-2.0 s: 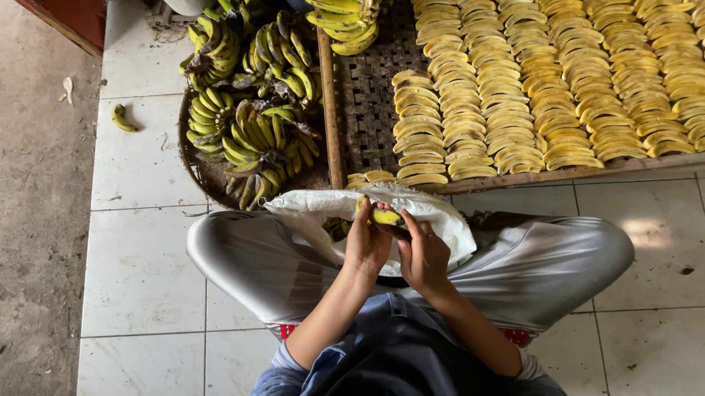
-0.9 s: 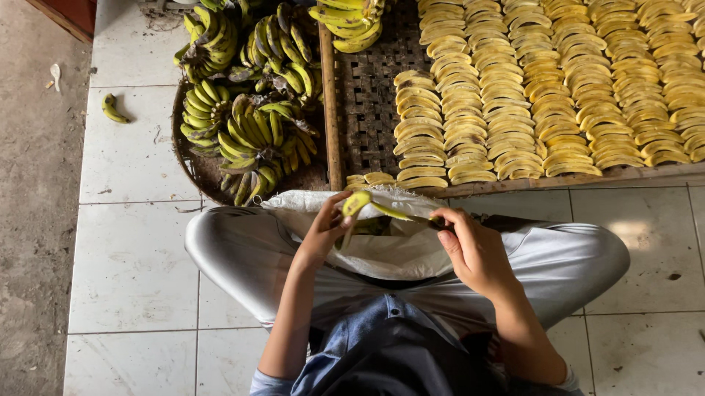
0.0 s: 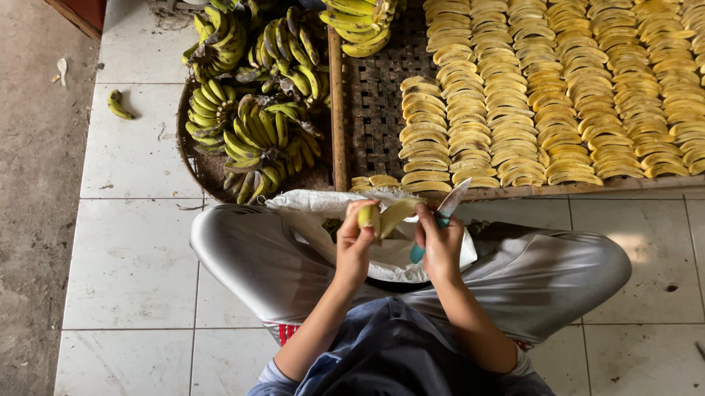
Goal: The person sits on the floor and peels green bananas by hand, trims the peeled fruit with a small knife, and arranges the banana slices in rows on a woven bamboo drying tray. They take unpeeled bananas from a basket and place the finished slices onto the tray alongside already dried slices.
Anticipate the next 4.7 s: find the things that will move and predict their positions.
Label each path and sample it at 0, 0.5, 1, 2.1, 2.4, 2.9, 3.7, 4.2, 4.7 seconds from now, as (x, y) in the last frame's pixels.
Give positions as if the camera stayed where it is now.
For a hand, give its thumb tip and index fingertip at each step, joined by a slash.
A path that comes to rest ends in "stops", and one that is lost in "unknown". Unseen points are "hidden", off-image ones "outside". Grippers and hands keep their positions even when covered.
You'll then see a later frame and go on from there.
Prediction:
small knife with teal handle: (441, 218) (419, 224) (426, 223) (417, 265) (415, 273) (428, 247) (434, 201) (410, 161) (513, 166)
single banana: (368, 218) (383, 213) (373, 217) (371, 142) (371, 138) (369, 137) (372, 128) stops
left hand: (369, 225)/(378, 204) (380, 221)/(383, 217) (385, 224)/(387, 221) (381, 142)/(372, 125) (397, 154)/(391, 141) (392, 146)/(393, 140) (382, 277)/(414, 233) (378, 184)/(359, 166) (351, 156)/(349, 159)
right hand: (421, 210)/(417, 215) (401, 227)/(407, 214) (409, 217)/(403, 226) (408, 284)/(410, 277) (409, 281)/(416, 273) (419, 255)/(417, 242) (423, 210)/(427, 208) (394, 161)/(405, 160) (495, 160)/(498, 159)

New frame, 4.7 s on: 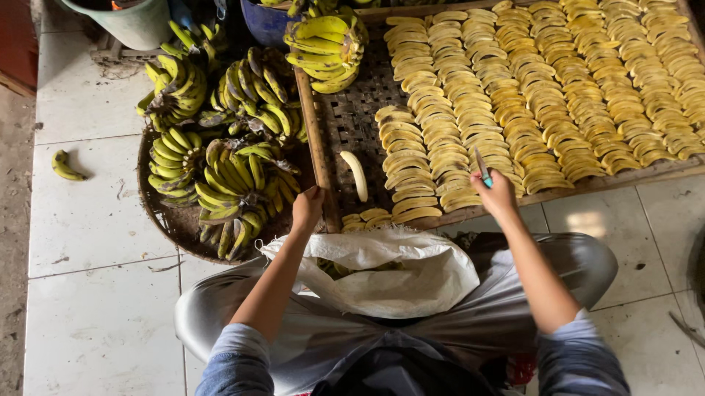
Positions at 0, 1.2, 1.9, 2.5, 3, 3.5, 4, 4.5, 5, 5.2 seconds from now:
small knife with teal handle: (485, 173) hidden (423, 251) hidden hidden hidden hidden hidden (431, 269) (451, 255)
white woven sack: (377, 271) (367, 288) (378, 281) (377, 275) (364, 278) stops
woven bamboo tray with banana slices: (501, 110) (497, 107) (501, 109) (506, 103) (502, 108) (512, 117) (487, 115) (487, 120) (485, 116) (480, 116)
left hand: (327, 183)/(325, 186) (325, 170)/(320, 178) (332, 152)/(321, 162) (340, 153)/(328, 166) (351, 172)/(337, 177) (377, 211)/(358, 197) (352, 207)/(334, 201) (339, 199)/(322, 202) (302, 190)/(293, 192) (293, 188)/(288, 189)
right hand: (467, 169)/(469, 168) (410, 315)/(396, 291) (396, 249)/(399, 253) (319, 210)/(328, 202) (353, 250)/(356, 248) (348, 236)/(348, 236) (339, 248)/(334, 248) (381, 285)/(374, 285) (396, 216)/(387, 226) (446, 214)/(441, 214)

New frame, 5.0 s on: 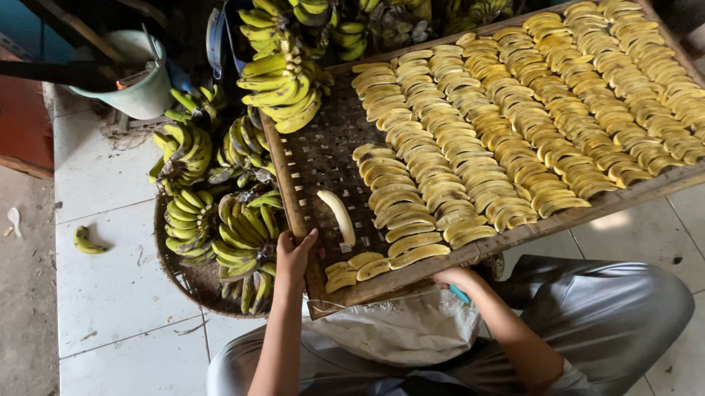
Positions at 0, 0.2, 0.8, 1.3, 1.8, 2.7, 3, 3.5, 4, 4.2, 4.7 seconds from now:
small knife with teal handle: (457, 291) (475, 274) hidden hidden hidden hidden hidden hidden hidden hidden hidden
white woven sack: (397, 328) (397, 328) (397, 328) (397, 328) (397, 328) (397, 328) (397, 328) (397, 328) (397, 328) (397, 328) (388, 348)
woven bamboo tray with banana slices: (490, 137) (481, 137) (472, 150) (475, 148) (485, 135) (482, 147) (484, 150) (475, 128) (488, 126) stops
left hand: (315, 228)/(306, 231) (307, 228)/(302, 229) (278, 245)/(269, 247) (291, 257)/(278, 259) (312, 246)/(296, 246) (329, 265)/(307, 265) (328, 275)/(305, 270) (296, 202)/(279, 193) (309, 207)/(287, 193) (313, 200)/(294, 189) (322, 197)/(309, 193)
right hand: (412, 241)/(405, 252) (463, 231)/(458, 232) (488, 184)/(480, 184) (525, 172)/(513, 171) (523, 177)/(509, 178) (353, 219)/(362, 220) (347, 214)/(356, 216) (339, 195)/(352, 197) (345, 220)/(359, 220) (340, 250)/(355, 247) (399, 345)/(400, 328)

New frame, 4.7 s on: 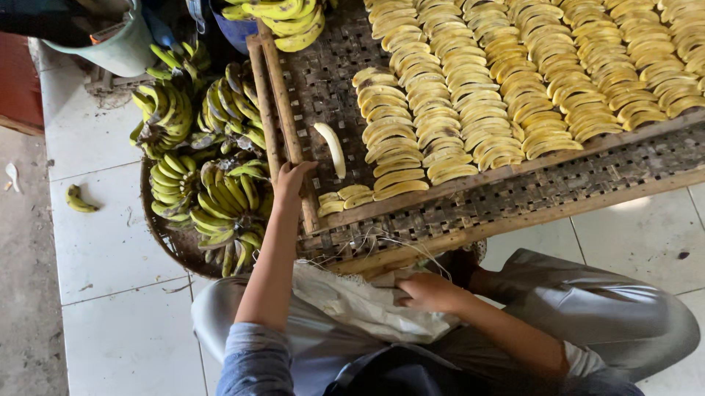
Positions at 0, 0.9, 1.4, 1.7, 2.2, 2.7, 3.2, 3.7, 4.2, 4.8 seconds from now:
small knife with teal handle: hidden (428, 252) (452, 262) (456, 268) (405, 305) (382, 298) (399, 302) (393, 333) (449, 249) (425, 346)
white woven sack: (369, 305) (376, 309) (376, 309) (376, 309) (372, 307) (376, 316) (370, 317) (364, 326) (375, 301) (372, 297)
left hand: (316, 158)/(304, 155) (308, 150)/(305, 142) (311, 153)/(303, 139) (315, 156)/(312, 148) (369, 248)/(368, 244) (363, 330)/(356, 317) (373, 342)/(380, 329) (383, 368)/(382, 366) (354, 250)/(360, 244) (366, 209)/(366, 203)
right hand: (396, 309)/(398, 293) (387, 249)/(377, 237) (415, 267)/(397, 254) (418, 279)/(405, 266) (412, 314)/(407, 295) (397, 311)/(387, 291) (383, 288)/(405, 303) (395, 355)/(390, 317) (441, 259)/(442, 247) (428, 361)/(423, 354)

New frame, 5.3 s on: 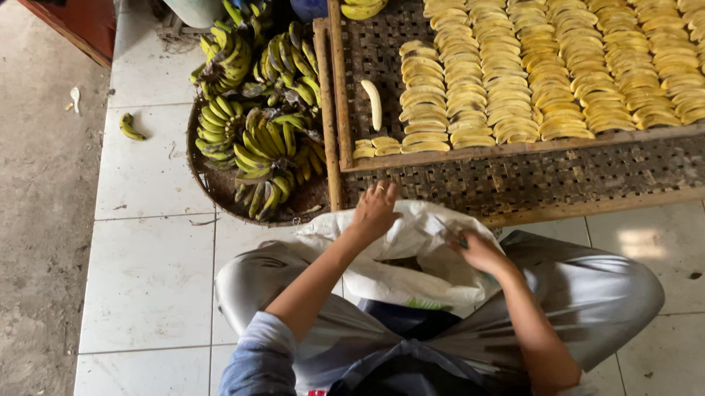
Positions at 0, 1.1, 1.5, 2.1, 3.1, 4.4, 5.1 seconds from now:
small knife with teal handle: (458, 239) (420, 190) (428, 30) outside (438, 176) (476, 203) (491, 188)
white woven sack: (402, 255) (385, 258) stops
empty woven bamboo tray: (529, 178) (529, 178) (542, 185) (544, 188) (564, 178) stops
bunch of green bananas: outside outside outside outside (442, 188) stops
left hand: (402, 214)/(398, 188) (375, 204)/(364, 202) (377, 219)/(359, 212) (409, 242)/(397, 229) (411, 242)/(402, 223) (459, 213)/(449, 149) (462, 178)/(463, 159)
right hand: (446, 244)/(449, 243) (400, 193)/(416, 178) (397, 16)/(408, 23) outside (437, 187)/(448, 168) (490, 159)/(476, 184) (472, 178)/(481, 176)

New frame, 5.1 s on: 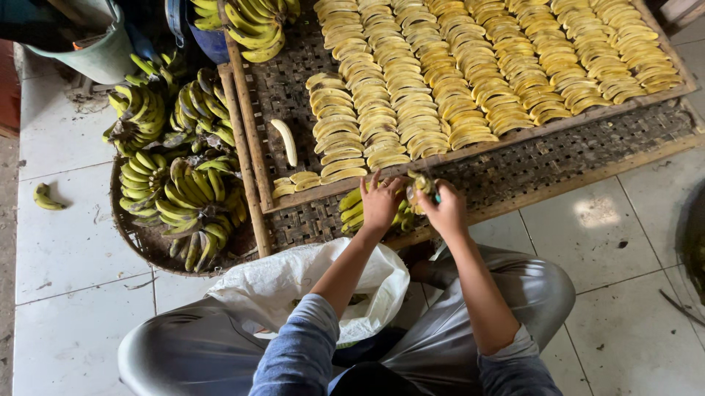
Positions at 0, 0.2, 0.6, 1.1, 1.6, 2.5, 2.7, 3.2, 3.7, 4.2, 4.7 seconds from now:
small knife with teal handle: (433, 195) (446, 196) (388, 248) (391, 243) (428, 227) (370, 249) (362, 237) (346, 261) (394, 282) (356, 257) (430, 210)
white woven sack: (319, 288) (319, 288) (319, 288) (325, 290) (341, 287) (325, 286) (307, 304) (313, 291) (342, 280) (339, 297) (348, 300)
banana crown stalk: (419, 189) (427, 189) (362, 254) hidden hidden hidden hidden hidden hidden hidden hidden
left hand: (408, 189)/(404, 170) (413, 189)/(413, 170) (322, 193)/(323, 185) (277, 283)/(234, 269) (316, 276)/(308, 268) (263, 285)/(273, 275) (245, 336)/(264, 313) (283, 303)/(270, 295) (331, 301)/(321, 246) (365, 366)/(361, 367) (338, 254)/(333, 221)
right hand: (413, 188)/(422, 185) (431, 185)/(434, 183) (372, 258)/(371, 253) (393, 261)/(395, 241) (422, 247)/(434, 224) (375, 251)/(369, 235) (370, 244)/(369, 236) (341, 267)/(339, 251) (397, 287)/(393, 278) (350, 273)/(362, 262) (407, 216)/(432, 197)

